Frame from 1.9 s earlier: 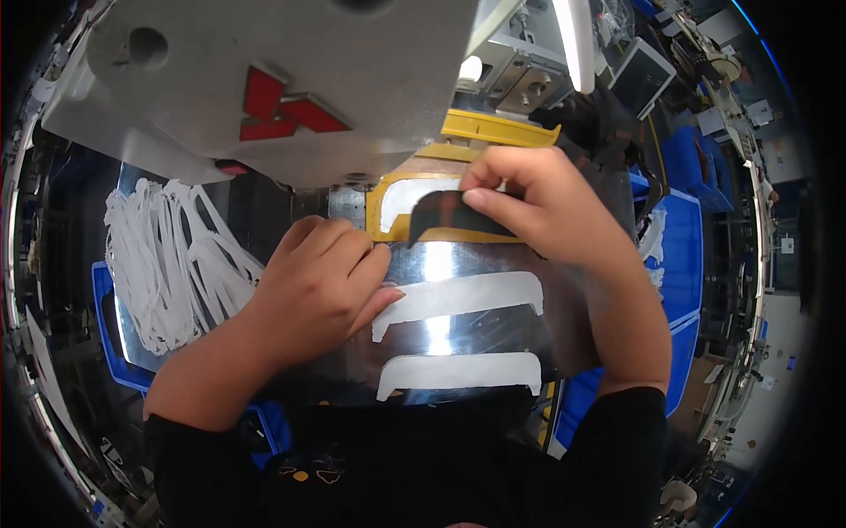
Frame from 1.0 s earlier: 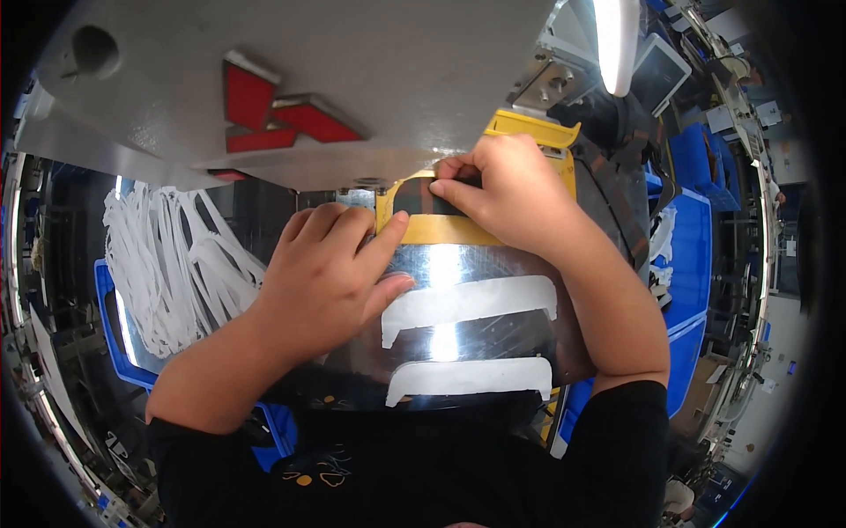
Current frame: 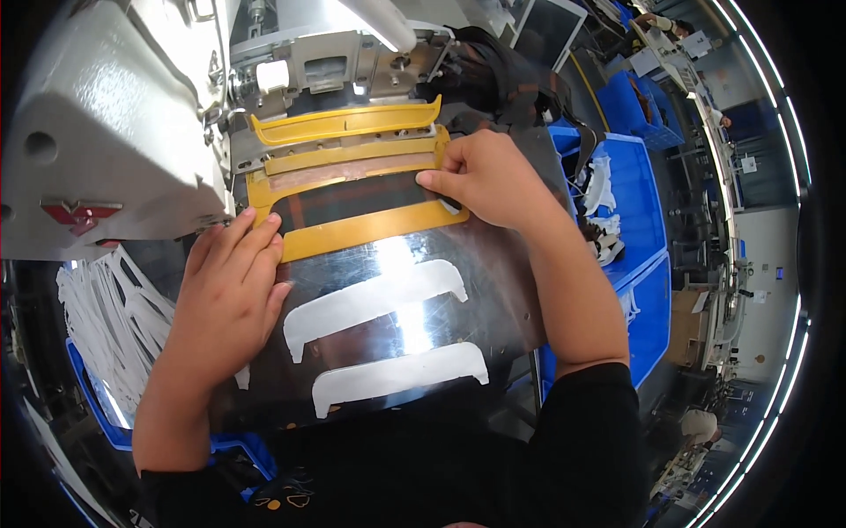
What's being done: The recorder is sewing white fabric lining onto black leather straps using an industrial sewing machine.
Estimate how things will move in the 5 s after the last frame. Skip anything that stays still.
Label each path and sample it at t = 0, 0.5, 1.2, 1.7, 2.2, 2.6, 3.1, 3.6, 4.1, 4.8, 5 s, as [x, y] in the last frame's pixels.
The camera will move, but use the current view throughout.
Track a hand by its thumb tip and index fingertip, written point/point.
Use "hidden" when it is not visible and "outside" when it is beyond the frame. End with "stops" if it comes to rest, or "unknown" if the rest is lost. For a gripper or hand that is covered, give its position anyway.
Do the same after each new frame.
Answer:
yellow hinged sewing template: [354, 193] [354, 193] [354, 193] [359, 191] [354, 189] [288, 200] [283, 204] [302, 208] [341, 193] [351, 155] [357, 153]
left hand: [274, 286]/[272, 243] [269, 287]/[270, 245] [265, 293]/[266, 247] [275, 287]/[275, 261] [302, 298]/[302, 250] [307, 301]/[295, 243] [308, 299]/[293, 239] [323, 306]/[306, 242] [330, 311]/[311, 249] [326, 308]/[302, 244] [284, 312]/[241, 248]
right hand: [423, 181]/[454, 187] [434, 191]/[467, 197] [478, 227]/[455, 207] [506, 89]/[488, 110] [454, 121]/[467, 131] [434, 134]/[451, 138] [424, 173]/[440, 162] [399, 258]/[377, 222] [409, 251]/[406, 209] [416, 214]/[408, 167] [412, 210]/[403, 164]

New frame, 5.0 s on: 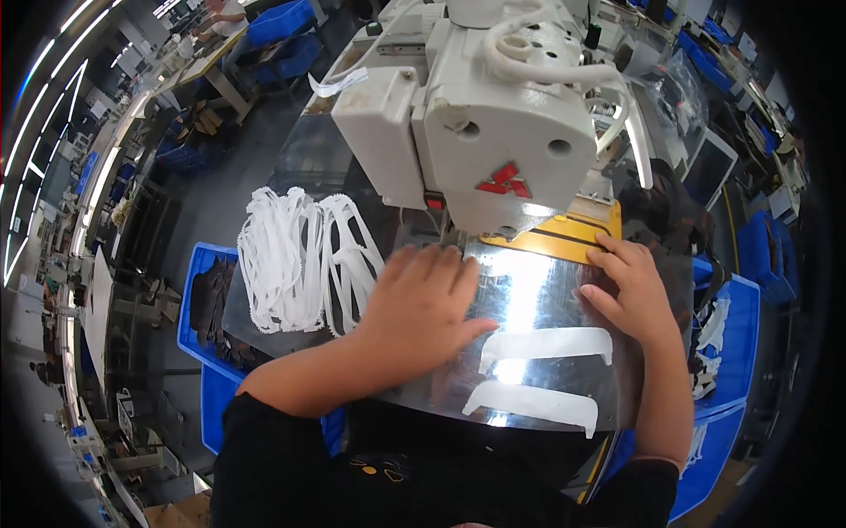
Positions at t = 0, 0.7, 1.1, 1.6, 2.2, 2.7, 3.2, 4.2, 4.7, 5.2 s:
yellow hinged sewing template: [558, 234] [545, 235] [529, 235] [504, 245] [458, 239] [430, 223] [427, 221] [435, 239] [463, 248] [472, 251]
pile of white strips: [304, 261] [319, 248] [304, 248] stops
left hand: [485, 323]/[477, 263] [323, 257]/[286, 211] [423, 302]/[412, 248] [459, 291]/[446, 229] [465, 292]/[446, 229] [466, 294]/[444, 226] [466, 293]/[440, 229] [462, 298]/[446, 248] [465, 308]/[459, 260] [463, 310]/[458, 261]
right hand: [591, 291]/[596, 255] [585, 301]/[589, 264] [576, 304]/[576, 267] stops

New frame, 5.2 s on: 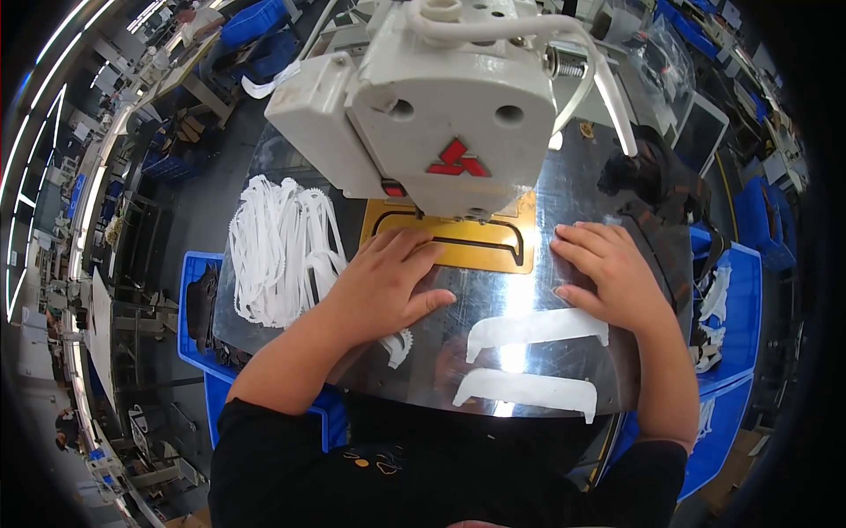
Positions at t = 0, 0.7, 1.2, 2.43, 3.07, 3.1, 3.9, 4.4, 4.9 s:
dark plaid strap piece: hidden hidden [548, 240] [531, 287] [190, 285] [197, 290] hidden hidden hidden
yellow hinged sewing template: [449, 235] [512, 240] [551, 246] [548, 239] stops
thin white notched strip: hidden hidden hidden hidden [377, 280] [377, 280] [375, 296] [457, 297] [480, 259]
thin white notched strip: hidden hidden hidden hidden hidden hidden hidden [457, 287] [419, 269]
left hand: [444, 297]/[436, 247] [440, 304]/[432, 255] [435, 305]/[432, 256] [461, 316]/[454, 257] [166, 319]/[170, 318] [172, 322]/[175, 322] [371, 320]/[374, 310] [436, 317]/[441, 314] [417, 284]/[421, 278]

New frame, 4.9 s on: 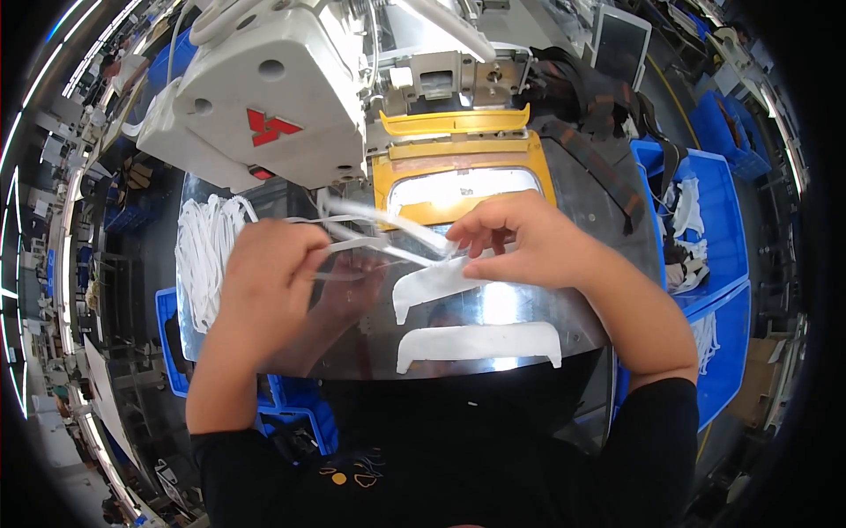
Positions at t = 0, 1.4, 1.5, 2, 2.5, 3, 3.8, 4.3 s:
thin white notched strip: [397, 222] [441, 211] [443, 217] [466, 171] [459, 177] stops
thin white notched strip: [337, 246] [268, 246] stops
left hand: [322, 257]/[322, 251] [342, 263]/[361, 227] [352, 275]/[363, 236] [402, 266]/[389, 204] [401, 274]/[390, 209] [400, 274]/[390, 213] [397, 269]/[390, 210] [392, 267]/[389, 214]
right hand: [461, 270]/[460, 249] [513, 191]/[504, 181] [519, 194]/[515, 186] [536, 193]/[530, 178] [531, 183]/[556, 174] [536, 195]/[565, 180] [522, 188]/[532, 173] [533, 197]/[558, 173]

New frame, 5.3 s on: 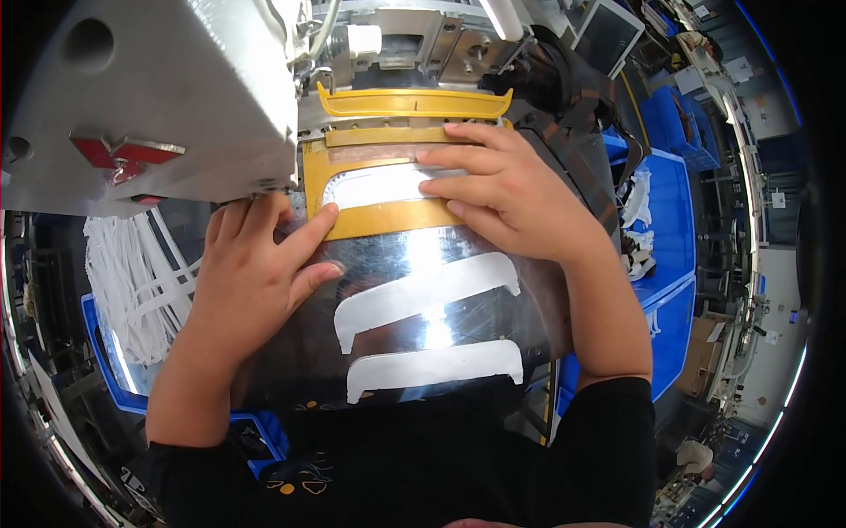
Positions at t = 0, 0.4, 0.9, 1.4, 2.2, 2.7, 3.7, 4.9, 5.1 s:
wide white lining piece: [426, 288] [426, 288] [431, 282] [380, 269] [379, 186] [415, 179] [422, 180] [437, 183] [437, 183]
left hand: [332, 273]/[323, 213] [334, 277]/[321, 217] [350, 316]/[340, 299] [356, 303]/[347, 280] [351, 280]/[341, 207] [343, 281]/[332, 214] [331, 285]/[317, 220] [323, 289]/[311, 240] [323, 283]/[315, 235]
right hand: [453, 202]/[433, 189] [458, 214]/[433, 197] [447, 207]/[432, 191] [389, 283]/[397, 252] [375, 182]/[386, 169] [466, 180]/[491, 175] [501, 197]/[526, 194] [544, 154]/[559, 146] [551, 145]/[569, 149]

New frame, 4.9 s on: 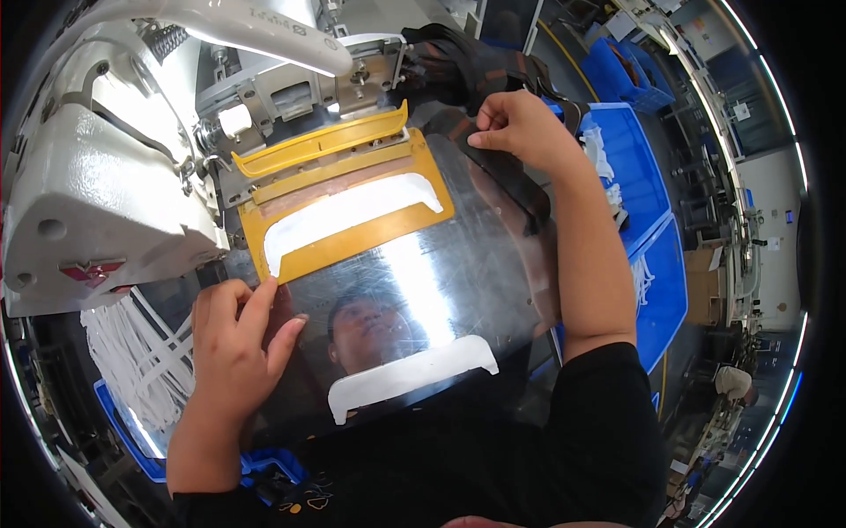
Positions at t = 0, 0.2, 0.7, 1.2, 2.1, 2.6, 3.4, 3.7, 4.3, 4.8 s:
dark plaid strap piece: [500, 161] [509, 167] [473, 144] [331, 220] [319, 231] [314, 233] [355, 207] stops
left hand: [292, 325]/[269, 284] [292, 320]/[273, 279] [270, 323]/[250, 286] [296, 313]/[277, 277] [302, 316]/[282, 263] [301, 314]/[281, 267] [279, 297]/[277, 258] [281, 300]/[278, 263] [274, 302]/[266, 264] [273, 302]/[266, 266]
right hand: [473, 145]/[487, 132] [478, 134]/[496, 132] [451, 105]/[457, 93] [313, 216]/[322, 209] [308, 223]/[311, 210] [303, 225]/[308, 211] [415, 181]/[441, 176] [411, 178]/[436, 177] [434, 191]/[459, 180] [469, 214]/[440, 202]

